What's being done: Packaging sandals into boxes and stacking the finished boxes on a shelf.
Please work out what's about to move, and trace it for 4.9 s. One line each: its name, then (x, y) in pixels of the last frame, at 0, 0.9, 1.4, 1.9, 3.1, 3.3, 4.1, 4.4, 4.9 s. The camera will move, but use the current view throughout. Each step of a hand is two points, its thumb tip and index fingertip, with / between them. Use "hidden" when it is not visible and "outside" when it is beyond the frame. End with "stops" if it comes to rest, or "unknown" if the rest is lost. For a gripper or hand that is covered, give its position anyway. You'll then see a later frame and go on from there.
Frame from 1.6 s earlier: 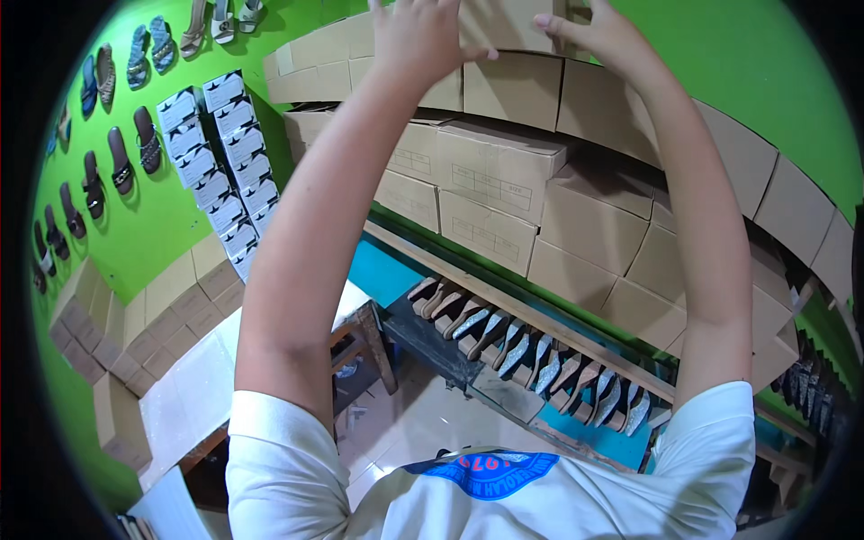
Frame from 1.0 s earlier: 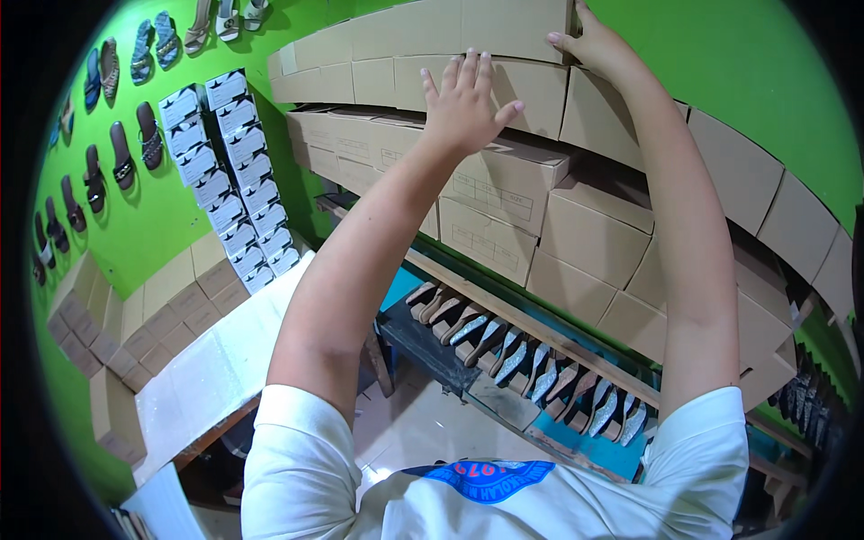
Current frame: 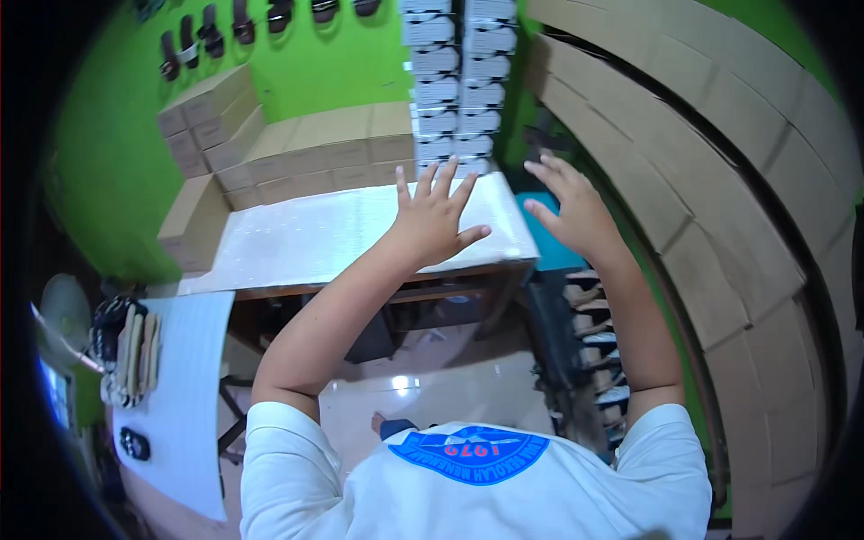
brown cardboard shoebox with hinged lid: (192, 216) (192, 216) (192, 216) (195, 212) (321, 218) (325, 224) (333, 234) (334, 237) (326, 232)
left hand: (487, 230)/(471, 172) (250, 257)/(239, 242) (169, 247)/(157, 248) (182, 250)/(178, 245) (288, 223)/(290, 222) (296, 235)/(296, 229) (307, 248)/(295, 231) (297, 257)/(283, 245) (289, 248)/(274, 236)
right hand: (534, 205)/(533, 165) (312, 253)/(311, 244) (207, 243)/(216, 235) (201, 237)/(220, 221) (312, 258)/(310, 233) (345, 257)/(330, 251) (361, 241)/(375, 220) (374, 240)/(397, 230) (374, 243)/(388, 218)

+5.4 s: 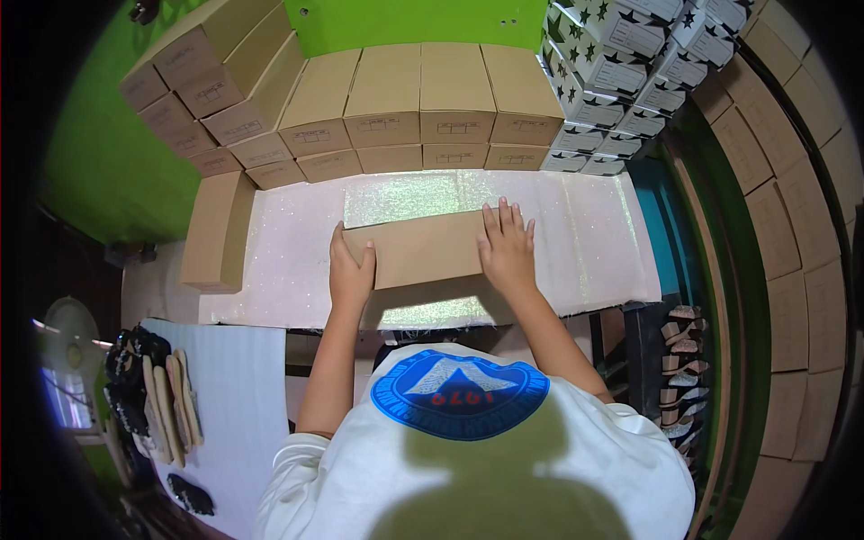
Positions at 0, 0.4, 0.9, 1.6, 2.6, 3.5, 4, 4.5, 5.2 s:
left hand: (370, 243)/(341, 225) (368, 233)/(342, 217) (371, 240)/(346, 222) (377, 300)/(347, 271) (396, 250)/(378, 209) (366, 239)/(363, 206) (352, 243)/(346, 230) (356, 254)/(348, 237) (363, 258)/(348, 233)
right hand: (479, 237)/(492, 203) (418, 258)/(431, 212) (465, 256)/(465, 227) (503, 287)/(514, 259) (479, 244)/(489, 208) (497, 229)/(508, 207) (510, 230)/(516, 221) (500, 248)/(505, 223) (491, 263)/(498, 231)

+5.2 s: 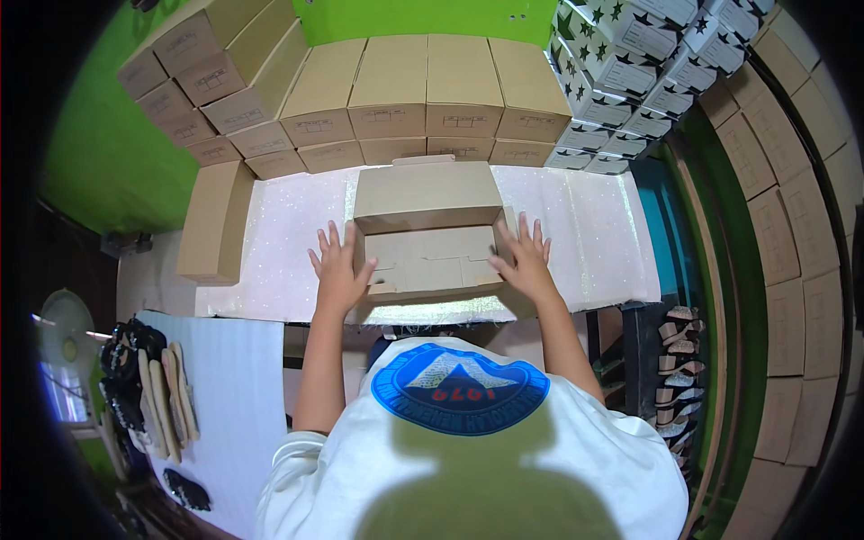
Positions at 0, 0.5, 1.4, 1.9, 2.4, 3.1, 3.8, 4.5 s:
brown cardboard shoebox with hinged lid: (429, 236) (429, 238) (429, 236) (430, 236) (428, 245) (422, 219) (428, 213) (421, 217)
left hand: (362, 252)/(347, 226) (383, 307)/(389, 290) (387, 296)/(384, 292) (389, 295)/(385, 291) (384, 274)/(377, 271) (340, 194)/(330, 199) (416, 201)/(387, 188) (337, 210)/(334, 191)
right hand: (492, 258)/(500, 226) (491, 303)/(489, 287) (493, 287)/(492, 281) (494, 283)/(495, 278) (501, 271)/(507, 262) (514, 196)/(535, 197) (535, 175)/(536, 163) (519, 202)/(528, 190)

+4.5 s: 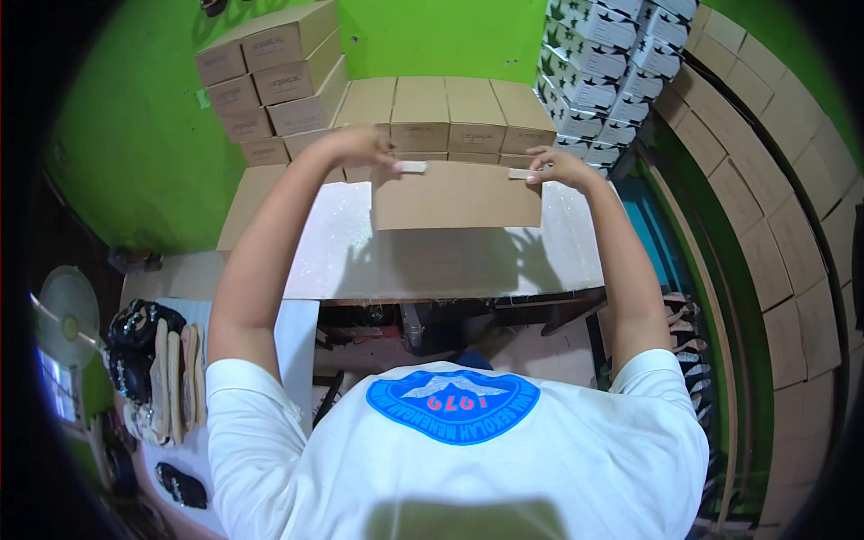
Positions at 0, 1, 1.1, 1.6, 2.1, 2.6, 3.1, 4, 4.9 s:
brown cardboard shoebox with hinged lid: (456, 194) (426, 190) (426, 184) (424, 184) (450, 222) (452, 231) stops
left hand: (403, 173)/(395, 168) (358, 233)/(349, 227) (353, 237)/(348, 229) (349, 238)/(346, 232) (394, 263)/(384, 258) (405, 275)/(400, 270) (406, 281)/(400, 259) (423, 433)/(411, 410) (321, 529)/(314, 517)
right hand: (527, 183)/(532, 178) (464, 240)/(475, 240) (445, 241)/(453, 242) (426, 243)/(429, 238) (508, 258)/(516, 254) (511, 270)/(518, 265) (513, 284)/(518, 259) (498, 442)/(492, 415) (363, 520)/(351, 502)

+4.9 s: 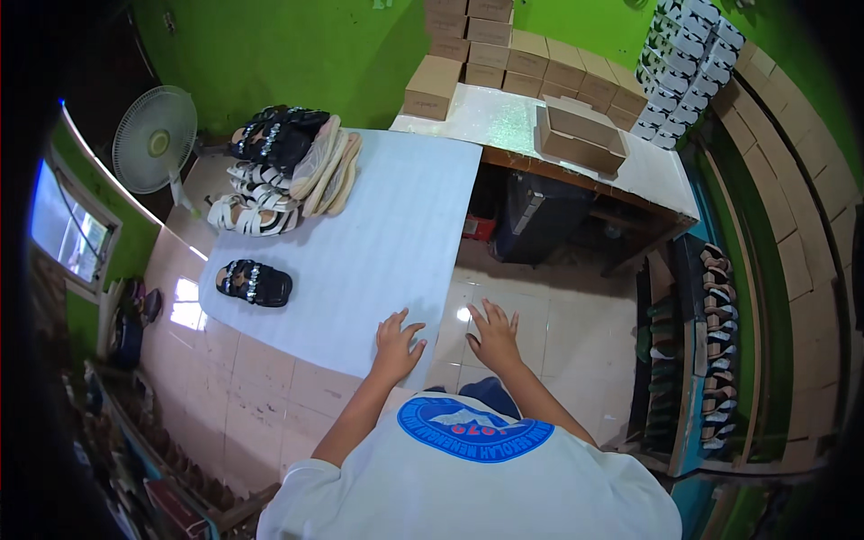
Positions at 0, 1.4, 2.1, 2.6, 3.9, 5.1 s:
pair of black jeweled sandals: (254, 283) (257, 285) (260, 280) (353, 285) (590, 239) (578, 143)
left hand: (424, 344)/(423, 326) (236, 308)/(230, 263) (233, 299)/(234, 261) (309, 287)/(319, 243) (537, 239)/(550, 202) (544, 152)/(540, 128)
right hand: (472, 338)/(472, 308) (297, 321)/(304, 277) (310, 312)/(312, 272) unknown

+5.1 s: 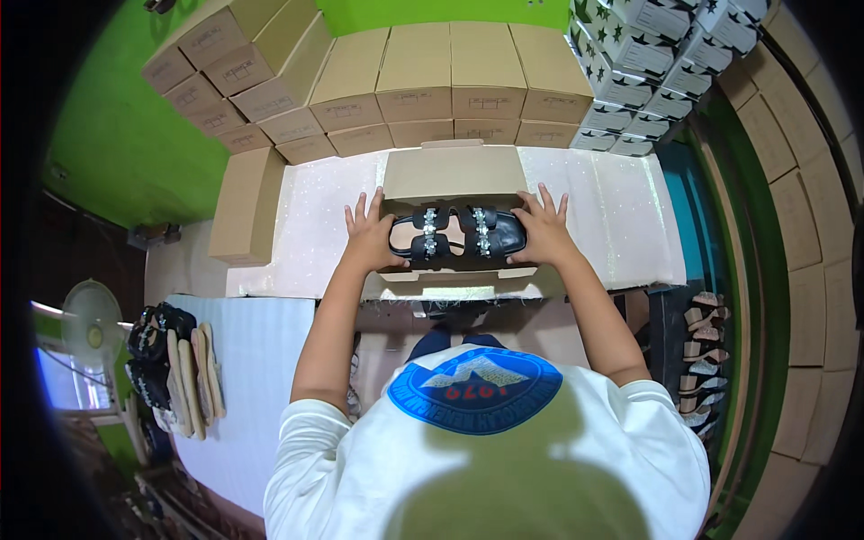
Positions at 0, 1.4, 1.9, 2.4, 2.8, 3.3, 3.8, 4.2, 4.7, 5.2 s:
brown cardboard shoebox with hinged lid: (455, 216) (454, 217) (455, 213) (449, 215) (455, 233) (457, 235) (456, 238) (456, 233) (454, 208) (452, 197)
left hand: (403, 266)/(394, 218) (406, 269)/(388, 229) (379, 175)/(389, 187) (375, 148)/(376, 157) (429, 261)/(426, 241) (448, 280)/(446, 242) (402, 281)/(386, 246) (399, 272)/(387, 242) (392, 199)/(382, 186) (412, 196)/(404, 166)
right hand: (515, 262)/(517, 210) (511, 268)/(524, 230) (507, 209)/(524, 178) (495, 161)/(493, 139) (493, 262)/(490, 251) (455, 284)/(447, 254) (509, 276)/(519, 245) (509, 266)/(524, 237) (509, 197)/(524, 181) (496, 190)/(497, 162)

